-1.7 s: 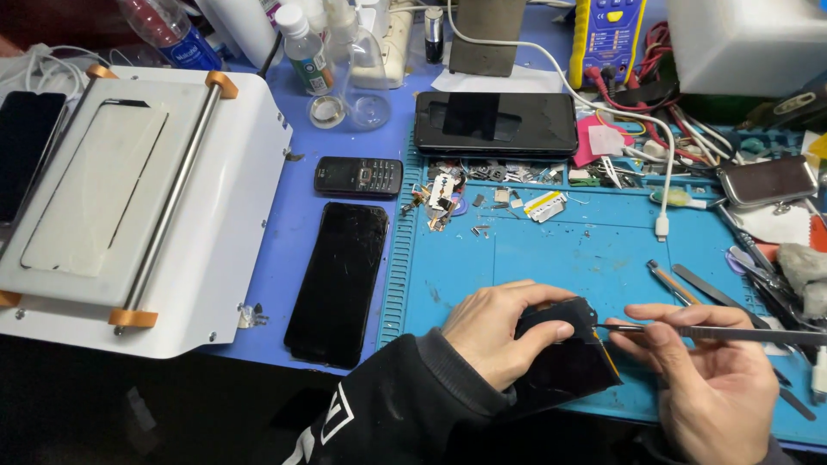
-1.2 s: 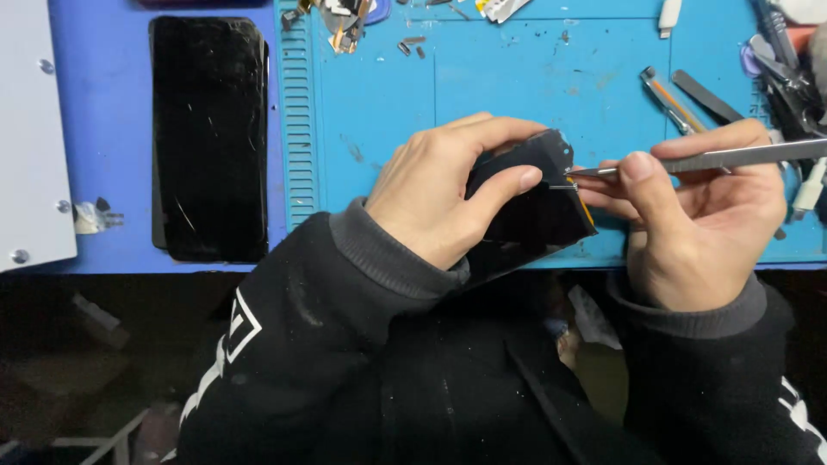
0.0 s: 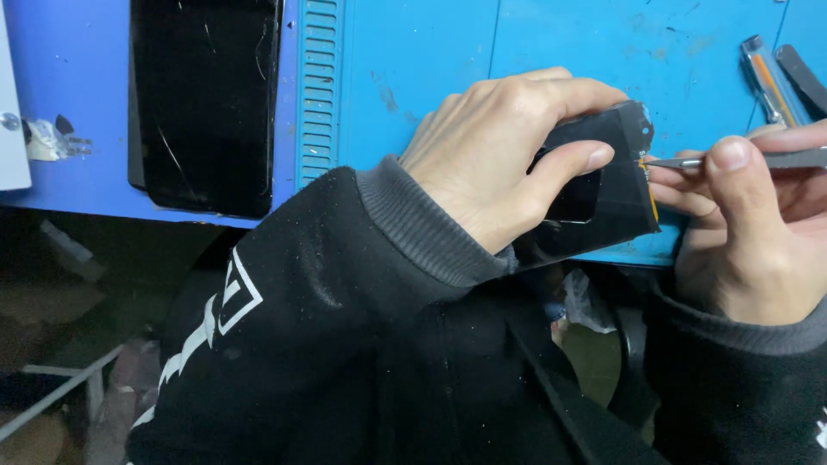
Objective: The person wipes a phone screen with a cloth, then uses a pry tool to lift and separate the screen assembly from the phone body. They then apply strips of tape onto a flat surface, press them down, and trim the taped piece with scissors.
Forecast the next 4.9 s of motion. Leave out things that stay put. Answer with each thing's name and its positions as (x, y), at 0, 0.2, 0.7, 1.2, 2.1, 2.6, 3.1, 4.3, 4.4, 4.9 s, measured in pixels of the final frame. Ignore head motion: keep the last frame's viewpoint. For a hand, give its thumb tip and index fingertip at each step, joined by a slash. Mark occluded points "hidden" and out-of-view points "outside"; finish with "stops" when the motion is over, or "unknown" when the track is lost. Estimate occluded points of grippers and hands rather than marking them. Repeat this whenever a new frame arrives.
metal scalpel pry tool: (765, 160) (764, 159) (764, 173) (762, 151) (767, 145) (732, 166) (735, 196) (722, 176) stops
left hand: (603, 151)/(619, 105) (603, 150)/(619, 106) (603, 145)/(618, 101) (604, 148)/(619, 102) (604, 146)/(614, 101) (597, 138)/(619, 99) (587, 121)/(625, 57) (603, 143)/(624, 98) stops
right hand: (733, 152)/(745, 148) (736, 152)/(744, 147) (732, 175)/(752, 161) (725, 150)/(745, 152) (744, 152)/(753, 150) (739, 173)/(745, 177) (713, 189)/(732, 188) (750, 183)/(746, 184) (750, 182)/(750, 180) (750, 178)/(751, 176)

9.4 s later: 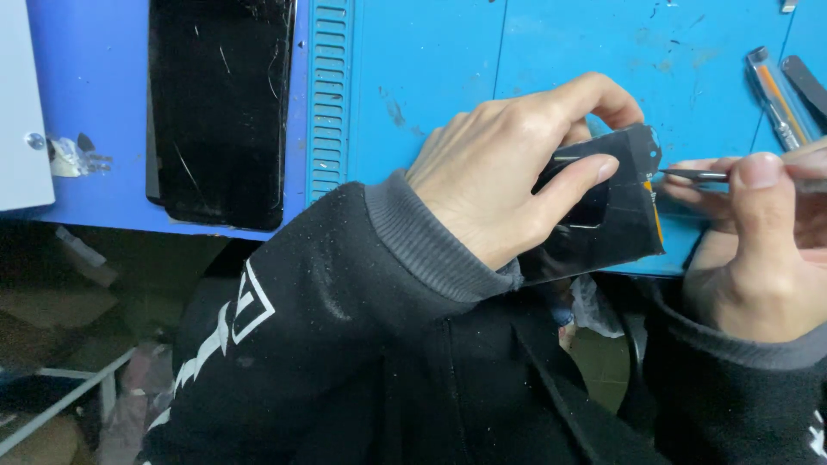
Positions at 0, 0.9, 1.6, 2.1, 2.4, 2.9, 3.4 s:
black phone screen panel: (597, 209) (598, 203) (579, 190) (559, 159) (540, 137) (572, 95) (697, 102)
metal scalpel pry tool: (728, 177) (760, 178) (771, 179) outside outside outside hidden
left hand: (614, 163)/(626, 122) (609, 149)/(625, 111) (598, 138)/(624, 106) (618, 134)/(642, 90) (640, 146)/(639, 89) (636, 155)/(683, 19) (520, 325)/(538, 300)
right hand: (762, 187)/(764, 190) (784, 192)/(759, 191) (825, 184)/(773, 189) outside outside (707, 160)/(776, 65) outside

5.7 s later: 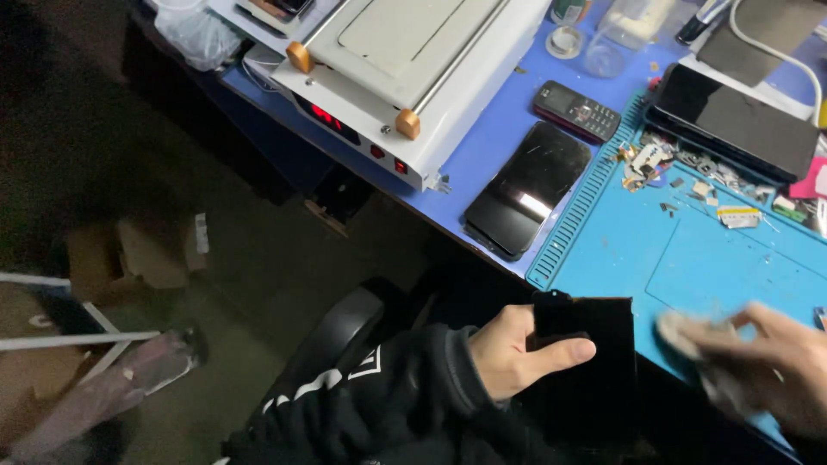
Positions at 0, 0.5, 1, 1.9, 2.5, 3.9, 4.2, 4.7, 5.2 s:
black phone screen panel: (584, 368) (656, 296) (614, 299) (614, 299) (614, 299) (614, 299) (614, 299) (614, 299) (682, 380)
grey cloth: (711, 355) (732, 364) (748, 370) (739, 385) stops
white rectangular backlight sheet: (403, 26) (403, 26) (403, 26) outside outside hidden hidden hidden hidden
left hand: (584, 351)/(590, 344) (691, 277)/(664, 236) (390, 23)/outside (343, 19)/outside (572, 211)/(615, 120) (587, 460)/(603, 442) (568, 461)/(570, 463) outside/(706, 456) (695, 445)/(728, 431)

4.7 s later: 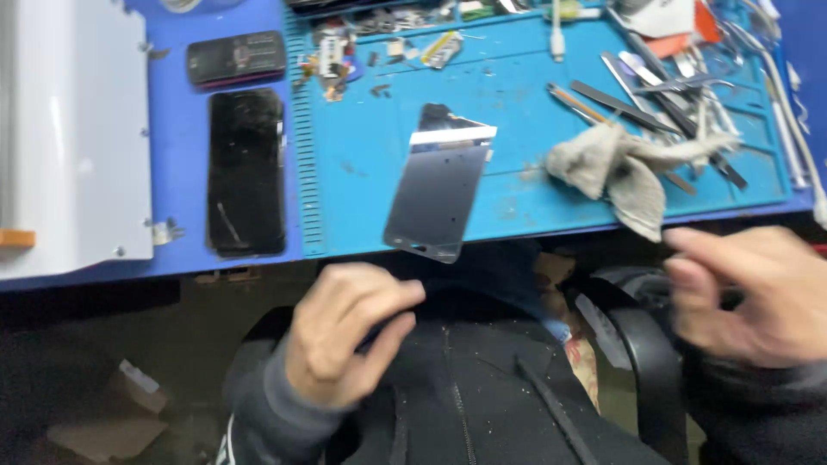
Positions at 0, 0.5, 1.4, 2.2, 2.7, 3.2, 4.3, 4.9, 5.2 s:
black phone screen panel: (439, 185) (458, 182) (484, 191) (453, 193) (471, 244) stops
grey cloth: (623, 168) (623, 168) (607, 152) (643, 128) stops
roll of white masking tape: hidden hidden hidden hidden hidden outside (542, 228) (645, 201) (655, 202)
strip of white masking tape: hidden hidden hidden hidden hidden hidden (451, 256) (476, 229) (476, 226)
left hand: (412, 323)/(421, 297) (438, 277)/(447, 247) (460, 236)/(463, 147) (444, 234)/(441, 155) (452, 217)/(458, 155) (553, 294)/(557, 237) (420, 256)/(407, 256) (388, 225)/(382, 225) (390, 221)/(382, 223)
right hand: (681, 277)/(673, 233) (506, 251)/(529, 209) (624, 174)/(612, 121) outside/(808, 286) outside (767, 347)/(777, 332) (510, 280)/(497, 220) (621, 215)/(609, 194) (637, 238)/(590, 221)

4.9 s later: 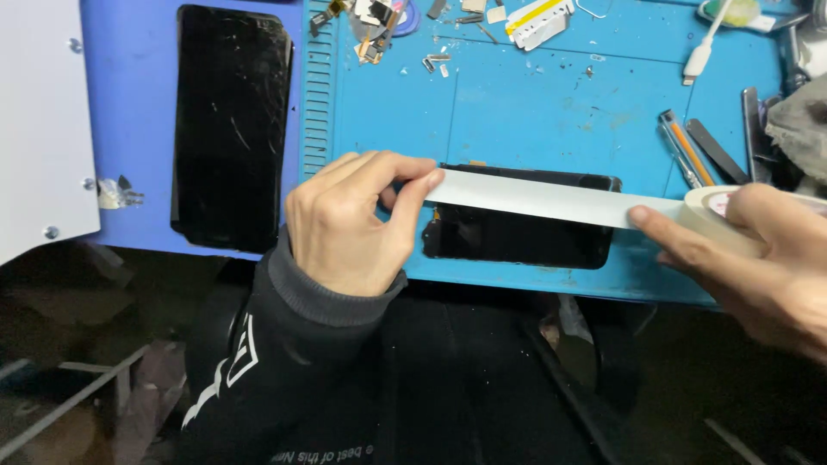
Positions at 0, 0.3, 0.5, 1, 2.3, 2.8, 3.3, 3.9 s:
roll of white masking tape: (749, 222) (746, 219) (749, 216) (750, 212) (746, 210) (740, 209) (751, 205) (774, 200)
strip of white masking tape: (536, 199) (531, 191) (537, 189) (536, 189) (530, 190) (530, 189) (534, 185) (555, 182)
left hand: (432, 172)/(424, 171) (437, 167)/(425, 169) (438, 166)/(426, 170) (440, 168)/(428, 173) (438, 173)/(423, 177) (441, 174)/(427, 175) (428, 165)/(418, 152) (554, 318)/(496, 166)
right hand: (707, 228)/(703, 195) (698, 250)/(652, 212) (678, 258)/(652, 214) (683, 250)/(643, 194) (699, 250)/(632, 191) (698, 257)/(631, 200) (682, 234)/(629, 192) (665, 231)/(643, 177)

